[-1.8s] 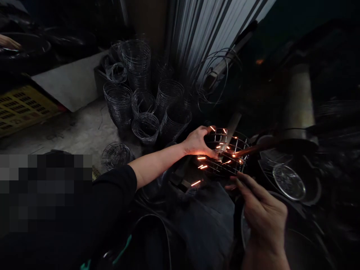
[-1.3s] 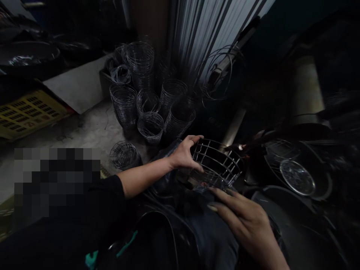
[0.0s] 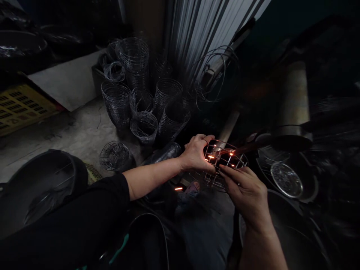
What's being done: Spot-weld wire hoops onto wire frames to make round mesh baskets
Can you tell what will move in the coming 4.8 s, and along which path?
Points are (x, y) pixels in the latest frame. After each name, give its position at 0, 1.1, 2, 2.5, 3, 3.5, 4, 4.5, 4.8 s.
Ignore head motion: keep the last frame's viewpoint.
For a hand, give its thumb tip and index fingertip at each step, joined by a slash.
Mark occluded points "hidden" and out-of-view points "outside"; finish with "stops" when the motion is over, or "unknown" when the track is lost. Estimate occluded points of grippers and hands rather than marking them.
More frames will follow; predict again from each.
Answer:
round wire mesh basket: (225, 165) (219, 156) (213, 173) (224, 163) (224, 158) (223, 154) (209, 174) (216, 175) (221, 171)
left hand: (216, 172)/(216, 138) (201, 160)/(197, 138) (202, 185)/(207, 147) (211, 172)/(214, 138) (216, 163)/(216, 132) (217, 161)/(213, 124) (198, 185)/(203, 143) (205, 189)/(210, 149) (211, 183)/(215, 144)
right hand: (224, 173)/(219, 167) (204, 202)/(204, 190) (212, 189)/(207, 181) (221, 173)/(217, 167) (225, 162)/(222, 158) (225, 185)/(228, 178) (202, 213)/(200, 202) (214, 192)/(207, 180) (221, 185)/(214, 176)

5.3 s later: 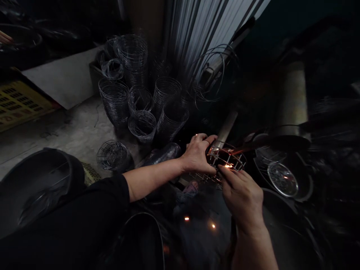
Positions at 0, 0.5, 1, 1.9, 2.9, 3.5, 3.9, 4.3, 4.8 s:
round wire mesh basket: (224, 162) (224, 156) (219, 152) (210, 174) (223, 157) (219, 152) (204, 171) (207, 180) (218, 170)
left hand: (217, 173)/(217, 137) (222, 161)/(220, 129) (202, 162)/(195, 133) (200, 185)/(206, 147) (214, 164)/(217, 131) (208, 161)/(205, 123) (192, 179)/(195, 143) (196, 193)/(204, 155) (205, 178)/(210, 143)
right hand: (223, 173)/(216, 165) (242, 170)/(248, 160) (209, 235)/(211, 215) (211, 190)/(205, 178) (225, 162)/(220, 159) unknown

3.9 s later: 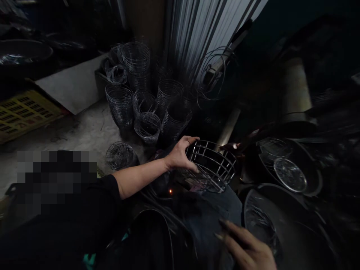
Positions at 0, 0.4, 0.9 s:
round wire mesh basket: (211, 165) (214, 173) (224, 163)
left hand: (199, 173)/(200, 139) (205, 185)/(210, 150) (212, 171)/(215, 139)
right hand: (222, 230)/(215, 223) (214, 185)/(209, 178) (224, 174)/(217, 169)

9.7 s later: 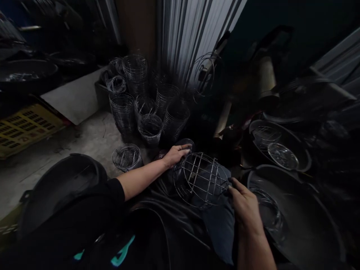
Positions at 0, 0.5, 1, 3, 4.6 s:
left hand: (192, 151)/(192, 146) (193, 156)/(198, 146) (192, 158)/(199, 146) (176, 153)/(178, 140) (191, 158)/(197, 147)
right hand: (228, 185)/(228, 178) (227, 190)/(226, 180) (225, 195)/(226, 180) (264, 110)/(277, 107) (228, 189)/(228, 181)

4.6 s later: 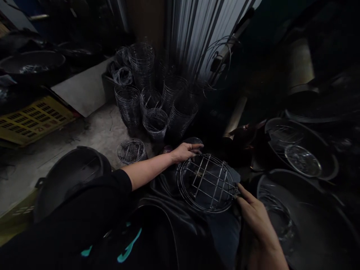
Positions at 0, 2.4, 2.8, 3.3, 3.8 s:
round wire mesh basket: (207, 182) (195, 194) (205, 188) (208, 182) (205, 181)
thin wire hoop: hidden hidden (223, 197) (212, 182) (208, 181)
left hand: (195, 158)/(203, 145) (106, 162)/(109, 149) (193, 172)/(201, 157) (197, 157)/(206, 146) (195, 163)/(201, 150)
right hand: (235, 194)/(235, 184) (285, 209)/(230, 174) (237, 202)/(238, 190) (237, 188)/(240, 182) (229, 195)/(234, 186)

